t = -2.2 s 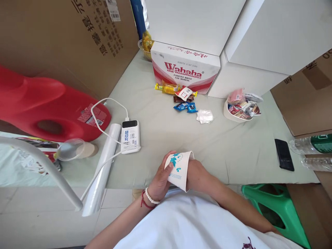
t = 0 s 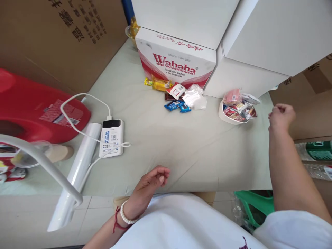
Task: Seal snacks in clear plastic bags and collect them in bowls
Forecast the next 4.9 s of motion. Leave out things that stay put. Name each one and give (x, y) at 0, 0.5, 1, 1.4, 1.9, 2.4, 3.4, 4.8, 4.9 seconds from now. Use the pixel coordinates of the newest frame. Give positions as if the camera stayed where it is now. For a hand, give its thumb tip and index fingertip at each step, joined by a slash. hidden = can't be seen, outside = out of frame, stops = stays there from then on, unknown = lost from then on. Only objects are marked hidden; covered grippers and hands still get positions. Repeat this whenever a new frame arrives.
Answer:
clear plastic bowl: (133, 37) (133, 37) (133, 37) (133, 37) (136, 37) (128, 44) (179, 85) (207, 139) (207, 139)
white bowl filled with snacks: (237, 109) (237, 109) (237, 109) (237, 109) (237, 109) (237, 109) (237, 109) (243, 114) (244, 115)
bunch of mostly yellow snack packets: (134, 29) (134, 29) (134, 29) (134, 29) (135, 27) (127, 38) (176, 87) (163, 99) (163, 99)

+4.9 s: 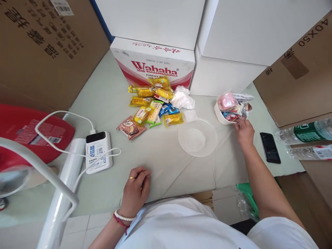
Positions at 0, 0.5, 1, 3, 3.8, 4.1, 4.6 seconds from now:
clear plastic bowl: (198, 138) (198, 138) (198, 138) (204, 119) (216, 108) stops
white bowl filled with snacks: (231, 109) (253, 106) (255, 96) (252, 98) stops
crumpled clear plastic bag: (190, 116) (190, 116) (190, 116) (190, 116) (195, 149) (195, 143) (184, 141)
left hand: (147, 176)/(151, 174) (147, 175)/(151, 173) (147, 174)/(151, 173) (165, 153)/(167, 153) (171, 141)/(169, 133) (187, 148)/(184, 146) (170, 138)/(167, 144)
right hand: (235, 124)/(234, 122) (257, 119)/(255, 117) (252, 106)/(256, 104) (197, 119)/(196, 118) (201, 140)/(205, 140) (206, 132)/(207, 132) (197, 139)/(199, 137)

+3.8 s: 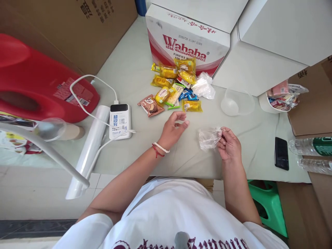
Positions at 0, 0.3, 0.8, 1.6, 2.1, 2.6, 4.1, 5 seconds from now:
crumpled clear plastic bag: (210, 138) (213, 132) (201, 128) (218, 125) (228, 140) (268, 217) hidden hidden
clear plastic bag: hidden hidden hidden hidden hidden hidden (194, 139) (185, 158)
left hand: (192, 125)/(189, 117) (207, 134)/(202, 133) (191, 122)/(185, 127) (207, 133)/(202, 116) (209, 146)/(200, 147) (160, 150)/(159, 152) (184, 146)/(180, 150) (182, 152)/(174, 155)
right hand: (221, 130)/(222, 131) (228, 122)/(227, 123) (216, 128)/(217, 128) (234, 137)/(234, 136) (256, 145)/(255, 146) (301, 166)/(308, 166) (212, 140)/(213, 144) (191, 153)/(192, 152)

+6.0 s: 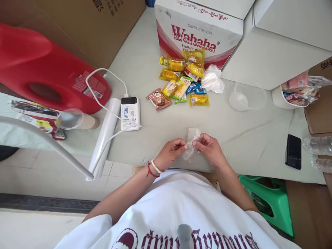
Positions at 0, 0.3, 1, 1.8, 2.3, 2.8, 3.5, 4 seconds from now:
yellow wrapped snack cake: (199, 100) (199, 100) (199, 100) (199, 100) (199, 100) (199, 100) (199, 100) (207, 98)
clear plastic bag: (191, 143) (196, 145) (186, 139) (195, 146) (190, 148) (190, 138) (197, 137) (196, 137)
left hand: (190, 147)/(186, 151) (181, 141)/(180, 143) (171, 138)/(166, 142) (182, 127)/(178, 131) (186, 132)/(189, 134) (163, 125)/(162, 122) (181, 140)/(181, 126) (181, 140)/(181, 127)
right hand: (192, 143)/(196, 143) (218, 143)/(218, 142) (203, 139)/(204, 141) (213, 152)/(214, 155) (197, 139)/(196, 137) (215, 129)/(217, 132) (230, 123)/(229, 126) (207, 104)/(208, 94)

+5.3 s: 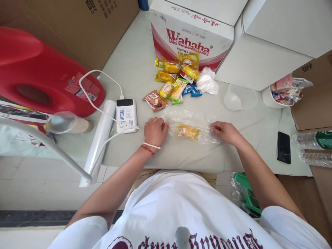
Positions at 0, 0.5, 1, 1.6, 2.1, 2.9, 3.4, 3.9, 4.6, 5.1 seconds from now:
yellow wrapped snack cake: (188, 131) (188, 131) (191, 133) (185, 131) (188, 130) (195, 129) (256, 91) (233, 100) stops
clear plastic bag: (190, 128) (192, 129) (192, 128) (192, 132) (195, 133) (196, 130) (256, 91) (233, 100) stops
clear plastic bag: hidden hidden hidden hidden hidden hidden hidden hidden (193, 117) (188, 138)
left hand: (167, 124)/(165, 127) (170, 121)/(163, 112) (187, 131)/(191, 129) (166, 122)/(159, 117) (190, 133)/(194, 135) (193, 140)/(196, 128) (170, 153)/(174, 141) (165, 158)/(172, 151) (173, 143)/(176, 141) (187, 136)/(188, 137)
right hand: (213, 127)/(211, 128) (190, 115)/(190, 112) (191, 113)/(190, 113) (189, 141)/(180, 136) (196, 140)/(192, 134) (194, 133)/(193, 129) (264, 96)/(262, 90) unknown

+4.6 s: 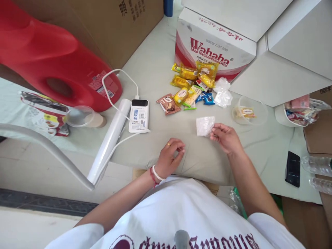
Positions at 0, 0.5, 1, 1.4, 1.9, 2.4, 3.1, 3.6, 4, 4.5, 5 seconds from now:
clear plastic bag: (205, 126) (197, 146) (200, 146) (199, 150) (205, 146) (210, 148) (201, 138) (199, 149) (195, 149) (198, 154) (198, 160)
left hand: (183, 150)/(185, 148) (197, 144)/(197, 145) (200, 152)/(198, 144) (198, 148)/(196, 151) (187, 140)/(184, 142) (200, 147)/(199, 150) (187, 141)/(181, 137) (198, 138)/(193, 143) (192, 136)/(192, 143) (197, 140)/(196, 144) (198, 143)/(204, 147)
right hand: (211, 128)/(211, 127) (206, 146)/(205, 146) (203, 148)/(203, 151) (202, 151)/(201, 150) (216, 154)/(217, 155) (218, 151)/(217, 153) (209, 150)/(210, 150) (210, 155)/(208, 152) (219, 145)/(218, 147) (213, 148)/(212, 148) (208, 154)/(204, 140)

